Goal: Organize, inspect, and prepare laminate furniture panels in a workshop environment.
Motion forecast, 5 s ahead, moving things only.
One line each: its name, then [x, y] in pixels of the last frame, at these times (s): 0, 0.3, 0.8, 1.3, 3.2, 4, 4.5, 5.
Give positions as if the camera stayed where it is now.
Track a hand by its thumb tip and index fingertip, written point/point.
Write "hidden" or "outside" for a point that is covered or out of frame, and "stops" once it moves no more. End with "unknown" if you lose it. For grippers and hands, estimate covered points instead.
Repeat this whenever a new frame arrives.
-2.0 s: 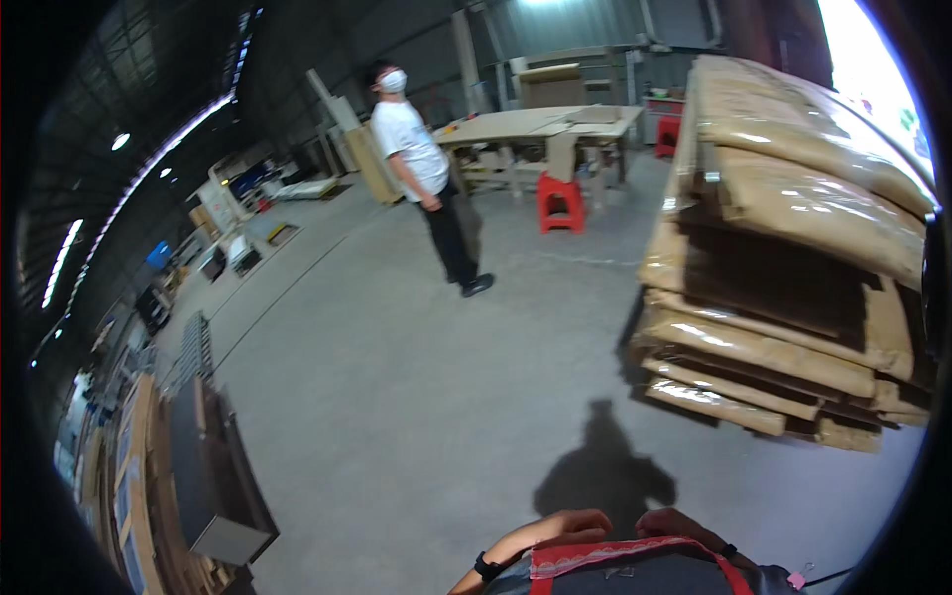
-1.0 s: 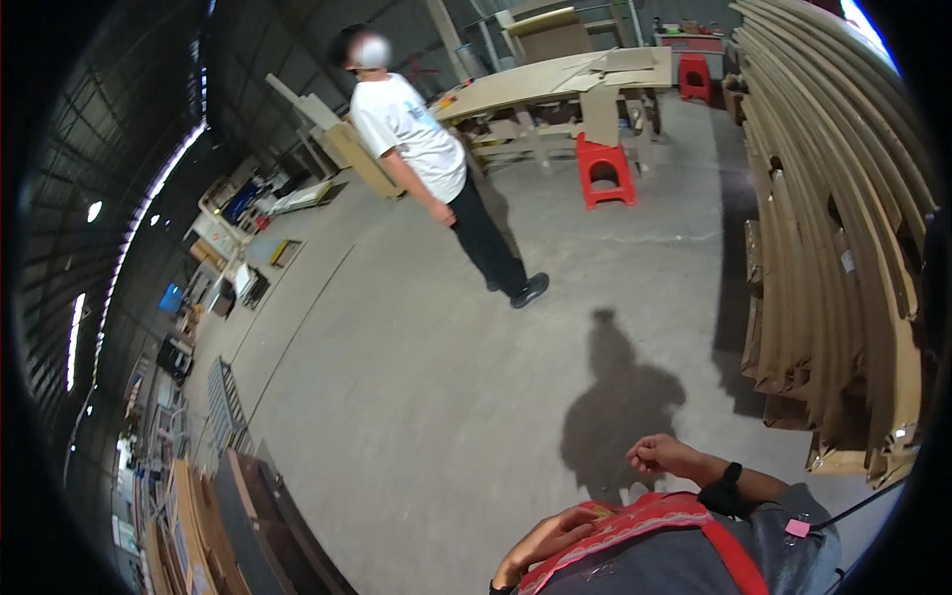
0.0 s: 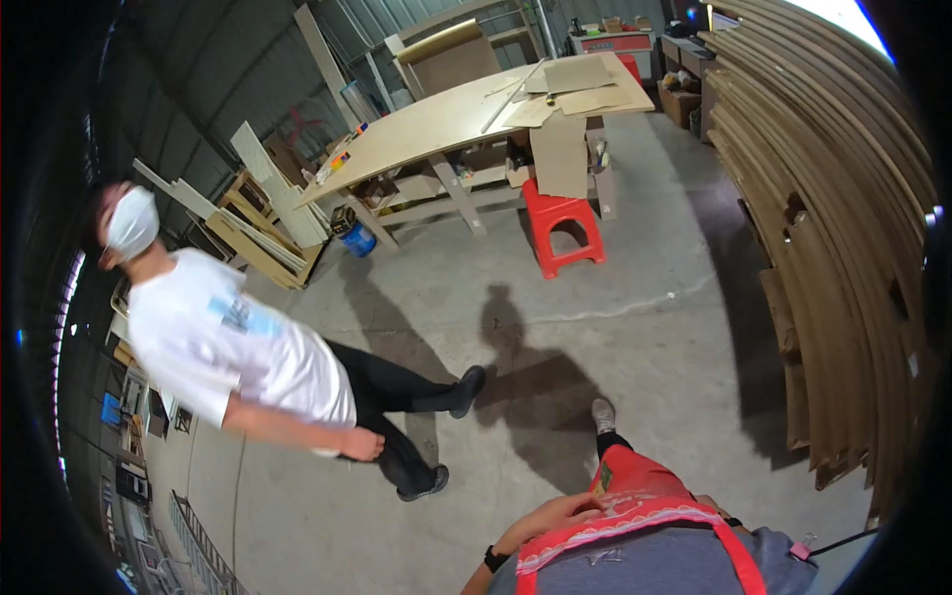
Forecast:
left hand: [599, 513]/[604, 508] [586, 501]/[590, 495] [580, 514]/[582, 509] [608, 521]/[610, 513] [570, 518]/[570, 512] [613, 381]/[608, 373] [537, 397]/[525, 401] [526, 394]/[534, 408]
right hand: [682, 496]/[681, 501] [672, 420]/[673, 432] [629, 463]/[625, 470] [658, 485]/[659, 495] [650, 422]/[653, 422] [762, 437]/[766, 439] [786, 488]/[787, 487] [776, 494]/[775, 493]

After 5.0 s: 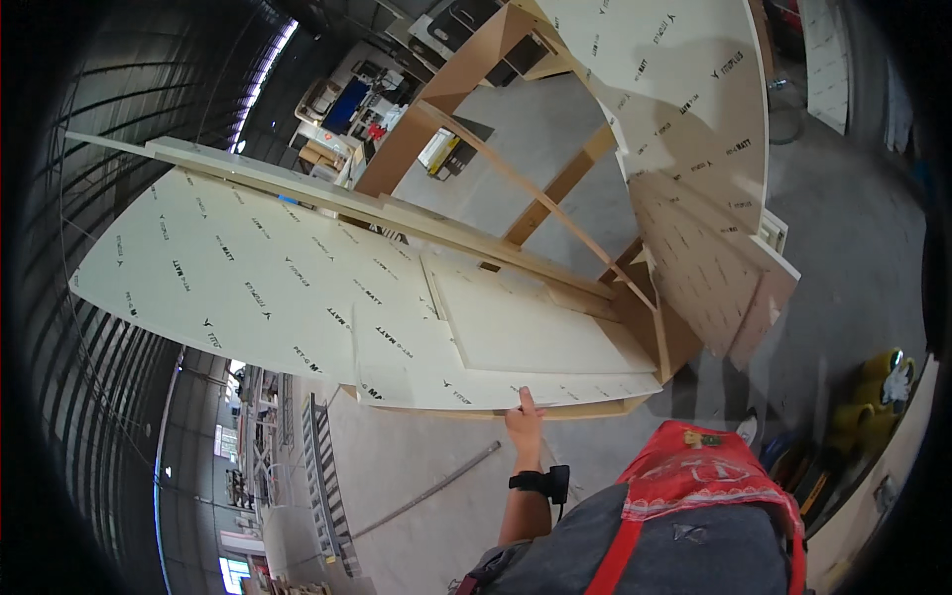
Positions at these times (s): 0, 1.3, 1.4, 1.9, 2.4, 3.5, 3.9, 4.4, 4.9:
small cream laminate panel: [696, 268] [696, 268] [696, 268] [696, 268] [529, 120] [446, 287] [449, 307] [458, 260] [469, 252]
small cream laminate panel: [751, 268] [751, 268] [751, 268] [751, 268] [751, 268] [463, 251] [455, 273] [455, 251] [522, 245]
left hand: [526, 393]/[534, 407] [579, 419]/[574, 409] [581, 414]/[577, 405] [561, 339]/[557, 328] [545, 267]/[534, 259] [504, 336]/[471, 344] [501, 336]/[503, 340] [503, 267]/[510, 271] [548, 310]/[555, 306]
right hand: [776, 494]/[775, 493] [687, 390]/[693, 385] [690, 399]/[697, 394] [696, 372]/[703, 371] [674, 261]/[675, 260] [568, 265]/[567, 255] [565, 294]/[564, 286] [562, 246]/[562, 239] [640, 294]/[649, 295]

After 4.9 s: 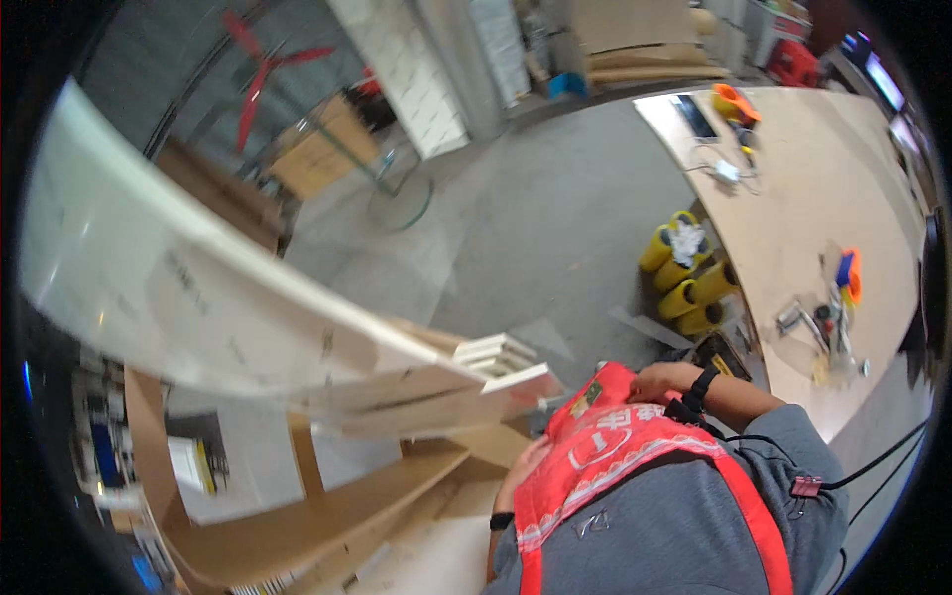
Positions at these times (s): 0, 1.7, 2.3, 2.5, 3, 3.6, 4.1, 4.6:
brown corrugated wrapping paper: [637, 27] [637, 27] [637, 27] [637, 27] [637, 27] [618, 9] [637, 5] [642, 2]
left hand: [544, 451]/[546, 438] [546, 138]/[548, 145] [548, 76]/[549, 83] [553, 53]/[554, 61] [597, 28]/[598, 33] [578, 46]/[578, 48] [592, 33]/[590, 35] [599, 35]/[595, 38]
right hand: [630, 404]/[636, 394] [587, 107]/[579, 108] [603, 63]/[599, 64] [600, 45]/[595, 47] [619, 40]/[620, 44] [596, 28]/[597, 34] [598, 34]/[600, 42] [602, 43]/[604, 51]

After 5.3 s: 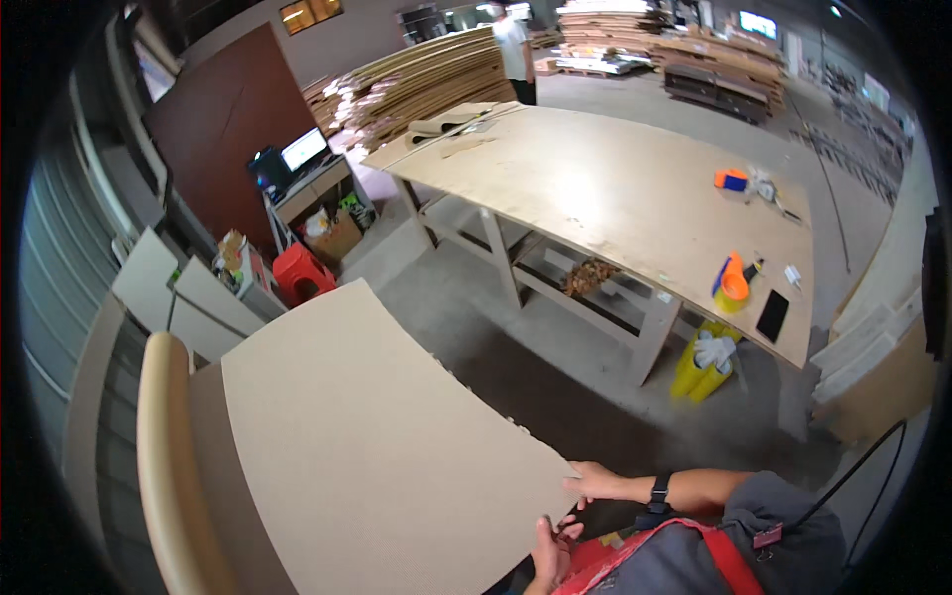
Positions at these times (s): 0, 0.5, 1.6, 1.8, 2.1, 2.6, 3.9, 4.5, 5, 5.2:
brown corrugated wrapping paper: [379, 454] [380, 455] [569, 192] [577, 167] [618, 134] [653, 91] [689, 116] [682, 105] [655, 98] [640, 123]
left hand: [543, 522]/[563, 518] [561, 469]/[552, 477] [694, 153]/[686, 156] [715, 128]/[694, 118] [763, 101]/[748, 81] [762, 87]/[748, 77] [714, 106]/[710, 108] [711, 126]/[710, 132] [698, 118]/[700, 124] [710, 130]/[711, 136]
right hand: [560, 485]/[558, 476] [609, 510]/[583, 490] [783, 360]/[785, 370] [794, 376]/[785, 376] [843, 370]/[836, 370] [840, 286]/[834, 284] [776, 159]/[772, 160] [695, 119]/[685, 111] [672, 126]/[673, 127] [667, 136]/[666, 138]

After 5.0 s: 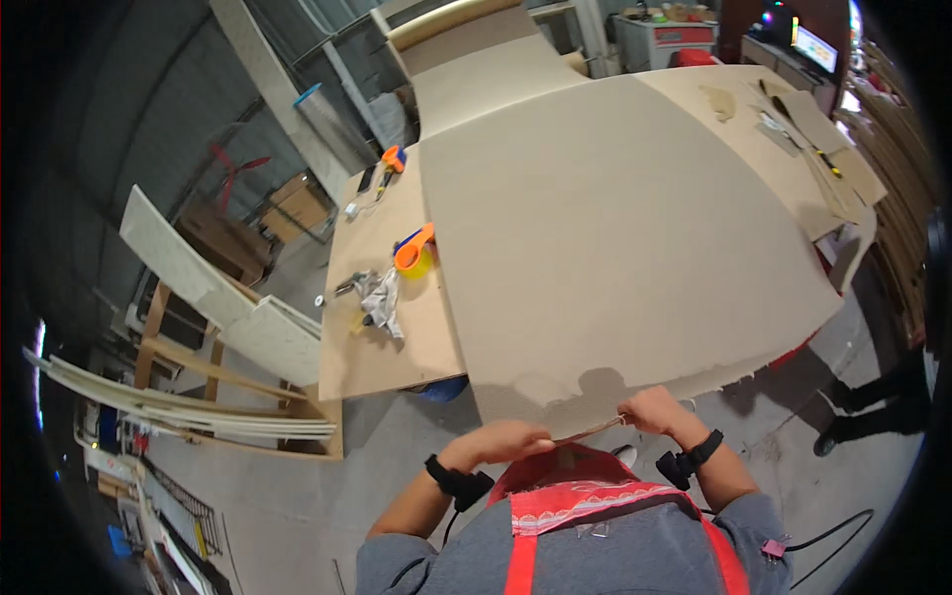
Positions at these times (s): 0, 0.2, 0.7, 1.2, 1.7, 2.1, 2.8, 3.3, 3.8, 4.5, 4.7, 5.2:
orange and blue tape dispenser: [415, 253] [415, 253] [410, 258] [556, 237] [593, 256] [634, 237] [793, 167] [793, 167] [793, 167] [793, 167] [793, 167] hidden
brown corrugated wrapping paper: [602, 245] [608, 244] [594, 219] [596, 195] [603, 230] [603, 230] [603, 230] [600, 208] [592, 242] [576, 235] [532, 236] [532, 236]
left hand: [548, 445]/[543, 444] [476, 371]/[475, 371] [423, 280]/[412, 274] [556, 264]/[551, 257] [591, 286]/[589, 267] [617, 306]/[601, 277] [638, 335]/[618, 286] [633, 339]/[635, 331] [629, 452]/[630, 446] [603, 473]/[597, 464] [599, 474]/[591, 466] [541, 504]/[540, 500]
right hand: [629, 421]/[624, 417] [641, 424]/[640, 421] [631, 428]/[627, 421] [567, 388]/[570, 395] [588, 268]/[583, 280] [634, 253]/[625, 258] [756, 195]/[754, 192] [705, 309]/[701, 301] [705, 427]/[701, 420] [650, 336]/[642, 331] [608, 313]/[603, 315] [531, 462]/[526, 465]

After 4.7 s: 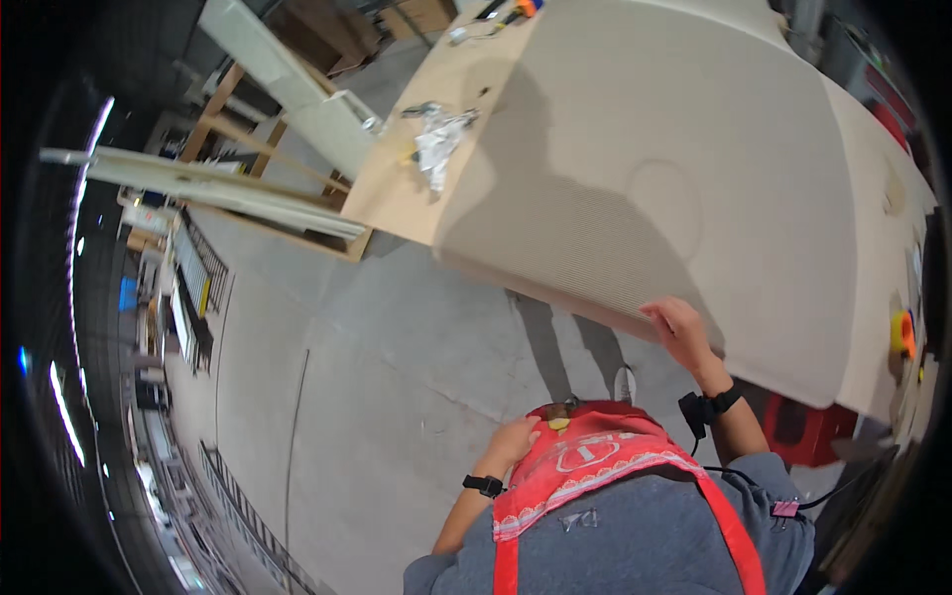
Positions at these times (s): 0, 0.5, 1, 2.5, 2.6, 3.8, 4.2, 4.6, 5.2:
wooden cart loaded with panels: [260, 164] [260, 164] [260, 164] [218, 162] [218, 161] [227, 154] [246, 146] [251, 142] [253, 136]
small cream laminate panel: [330, 134] [330, 134] [330, 134] [330, 134] [330, 134] [330, 134] [324, 138] [323, 148] [327, 164]
small cream laminate panel: hidden hidden hidden hidden hidden hidden [261, 125] [256, 134] [254, 152]
left hand: [539, 437]/[540, 423] [479, 423]/[482, 416] [385, 378]/[389, 370] [222, 206]/[210, 210] [219, 205]/[209, 207] [215, 214]/[216, 215] [213, 222]/[215, 224] [216, 220]/[215, 221] [210, 209]/[211, 206]
right hand: [653, 317]/[647, 314] [488, 391]/[484, 388] [378, 335]/[380, 334] [282, 222]/[287, 222] [281, 223]/[286, 223] [298, 103]/[298, 91] [284, 81]/[291, 69] [283, 87]/[290, 77] [286, 121]/[296, 113]

